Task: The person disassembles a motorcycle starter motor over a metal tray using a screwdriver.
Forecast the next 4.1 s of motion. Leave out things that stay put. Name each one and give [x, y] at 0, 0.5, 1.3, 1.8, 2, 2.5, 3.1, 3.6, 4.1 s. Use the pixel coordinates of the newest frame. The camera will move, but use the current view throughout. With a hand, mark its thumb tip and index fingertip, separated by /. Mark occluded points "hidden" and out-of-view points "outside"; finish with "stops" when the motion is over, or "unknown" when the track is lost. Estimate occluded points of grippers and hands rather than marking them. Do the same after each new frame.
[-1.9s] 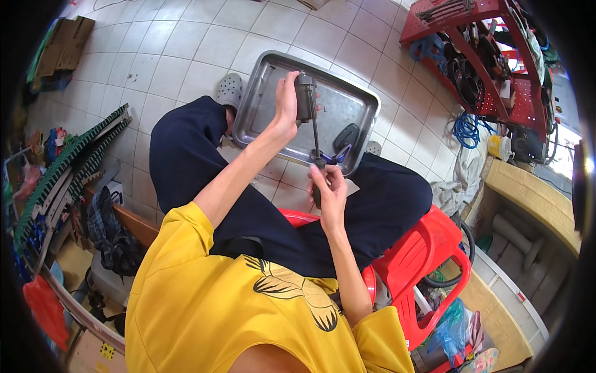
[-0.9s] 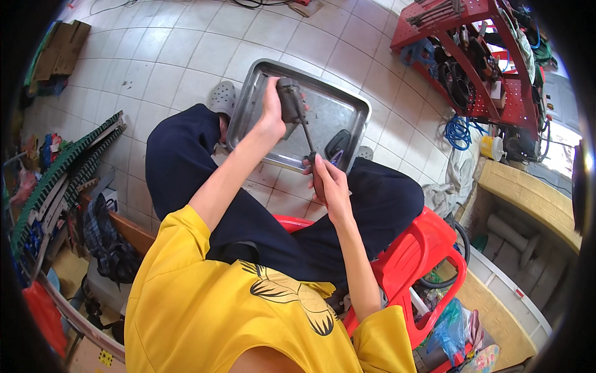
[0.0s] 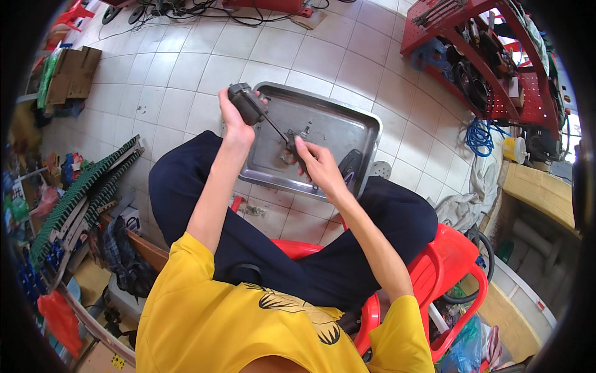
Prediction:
long screwdriver with red and black handle: [286, 140] [286, 136] [288, 128] stops
left hand: [222, 88]/[246, 86] [223, 90]/[245, 89] [214, 97]/[239, 92] [224, 98]/[248, 95] [225, 97]/[248, 94] [226, 100]/[249, 96] [225, 101]/[248, 97] [221, 102]/[243, 96] [219, 101]/[238, 96]
right hand: [289, 142]/[288, 153] [284, 149]/[297, 163] [298, 132]/[307, 133] [295, 152]/[315, 152] [297, 147]/[308, 154] [300, 144]/[313, 150] [302, 142]/[310, 147] [302, 139]/[311, 144] [296, 144]/[311, 143]

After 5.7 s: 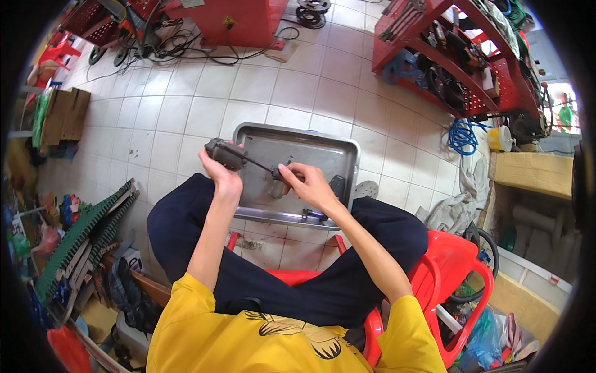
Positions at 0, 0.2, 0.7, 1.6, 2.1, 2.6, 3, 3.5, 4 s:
dark cylindrical starter motor: [226, 154] [229, 154] [234, 153] [236, 151] [237, 151] [233, 156] [250, 156] [288, 186] [282, 183]
long screwdriver with red and black handle: [271, 171] [272, 168] [275, 172] [274, 183] [266, 193] [267, 195] [271, 205] [289, 243] [285, 242]
left hand: [204, 147]/[220, 141] [204, 148]/[222, 142] [209, 145]/[227, 140] [217, 133]/[233, 135] [227, 127]/[234, 129] [219, 129]/[233, 134] [241, 128]/[255, 136] [283, 158]/[293, 168] [280, 156]/[289, 165]
right hand: [276, 177]/[286, 177] [277, 178]/[288, 177] [279, 178]/[286, 180] [270, 192]/[279, 191] [274, 195]/[263, 202] [278, 189]/[262, 200] [269, 216]/[264, 213] [290, 250]/[278, 248] [290, 252]/[277, 250]

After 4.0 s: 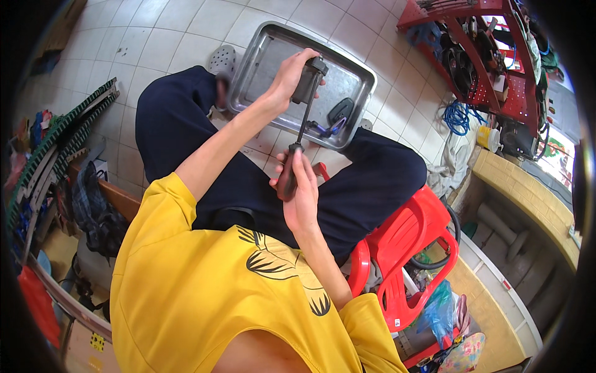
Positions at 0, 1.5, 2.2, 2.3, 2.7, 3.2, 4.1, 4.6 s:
dark cylindrical starter motor: [308, 80] [308, 81] [309, 82] [309, 82] [308, 82] [299, 73] [308, 100] [319, 96]
long screwdriver with red and black handle: [299, 141] [307, 137] [305, 139] [303, 138] [306, 138] [328, 141] [393, 80] [407, 75]
right hand: [304, 153]/[286, 150] [315, 150]/[296, 154] [315, 148]/[292, 153] [314, 148]/[290, 152] [316, 146]/[293, 152] [338, 151]/[313, 157] [402, 87]/[378, 91] [412, 80]/[388, 78]

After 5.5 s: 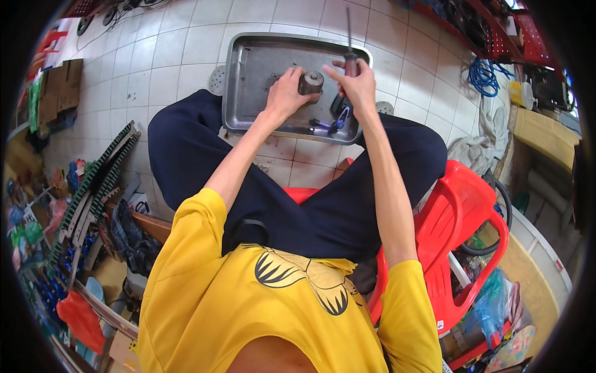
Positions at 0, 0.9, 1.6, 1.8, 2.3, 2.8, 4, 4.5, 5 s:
dark cylindrical starter motor: [311, 84] [311, 91] [311, 90] [312, 90] [312, 92] [315, 96] [314, 65] [286, 75] [283, 82]
long screwdriver with red and black handle: [350, 54] [324, 61] [324, 60] [324, 59] [329, 64] [340, 69] [342, 46] [327, 51] [311, 59]
left hand: [318, 96]/[303, 77] [244, 78]/[240, 69] [248, 71]/[245, 69] [266, 59]/[266, 61] [290, 76]/[295, 78] [281, 68]/[284, 69] [284, 69]/[295, 70] [266, 76]/[280, 63] [261, 61]/[280, 61]
right hand: [324, 68]/[340, 68] [305, 87]/[325, 82] [305, 86]/[324, 82] [305, 86]/[324, 81] [308, 88]/[329, 83] [313, 90]/[338, 89] [336, 62]/[334, 65] [304, 66]/[309, 69] [297, 69]/[305, 77]

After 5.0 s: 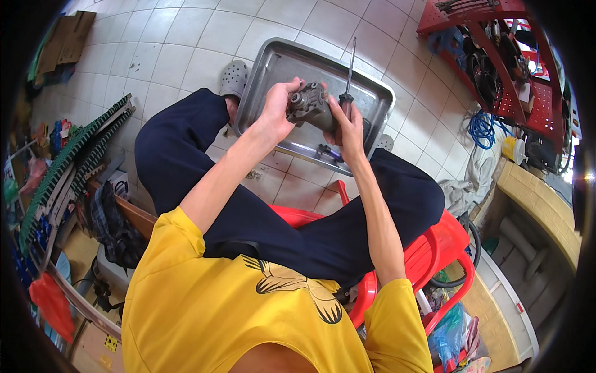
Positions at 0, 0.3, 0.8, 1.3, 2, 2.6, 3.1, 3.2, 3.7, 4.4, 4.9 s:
dark cylindrical starter motor: [312, 105] [308, 104] [310, 106] [330, 86] [336, 84] [335, 84] [335, 84] [335, 83] [340, 82] [309, 96] [302, 112]
long screwdriver with red and black handle: [347, 91] [336, 92] [345, 92] [371, 90] [376, 90] [375, 89] [374, 89] [374, 90] [378, 90] [336, 94] [340, 92]
left hand: [295, 77]/[314, 82] [300, 62]/[309, 74] [302, 57]/[313, 69] [304, 67]/[298, 61] [318, 86]/[312, 78] [318, 83]/[312, 77] [318, 81]/[314, 74] [319, 82]/[314, 72] [336, 99]/[316, 76] [321, 103]/[308, 90] [311, 118]/[292, 99]
right hand: [332, 98]/[334, 107] [332, 102]/[322, 101] [329, 113]/[323, 108] [343, 98]/[347, 93] [340, 95]/[347, 89] [337, 96]/[345, 88] [338, 95]/[345, 88] [340, 95]/[346, 88] [348, 94]/[353, 91] [308, 114]/[321, 110] [312, 121]/[327, 109]

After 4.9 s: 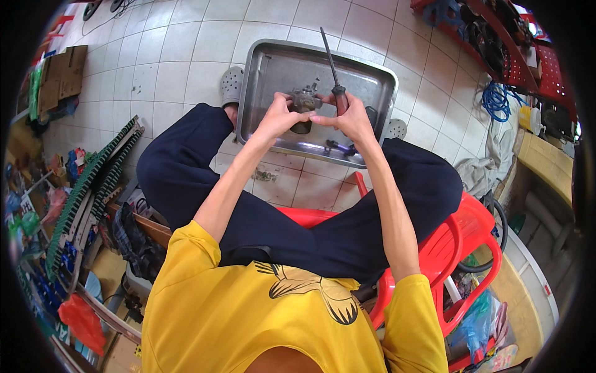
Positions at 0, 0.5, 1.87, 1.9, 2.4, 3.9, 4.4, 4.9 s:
long screwdriver with red and black handle: [336, 83] [334, 83] [319, 152] [319, 153] [317, 151] [318, 121] [311, 121] [312, 115]
right hand: [312, 119]/[327, 103] [313, 115]/[326, 103] [309, 179]/[319, 170] [309, 178]/[319, 169] [307, 176]/[317, 167] [318, 139]/[319, 114] [312, 139]/[317, 121] [306, 142]/[314, 116]

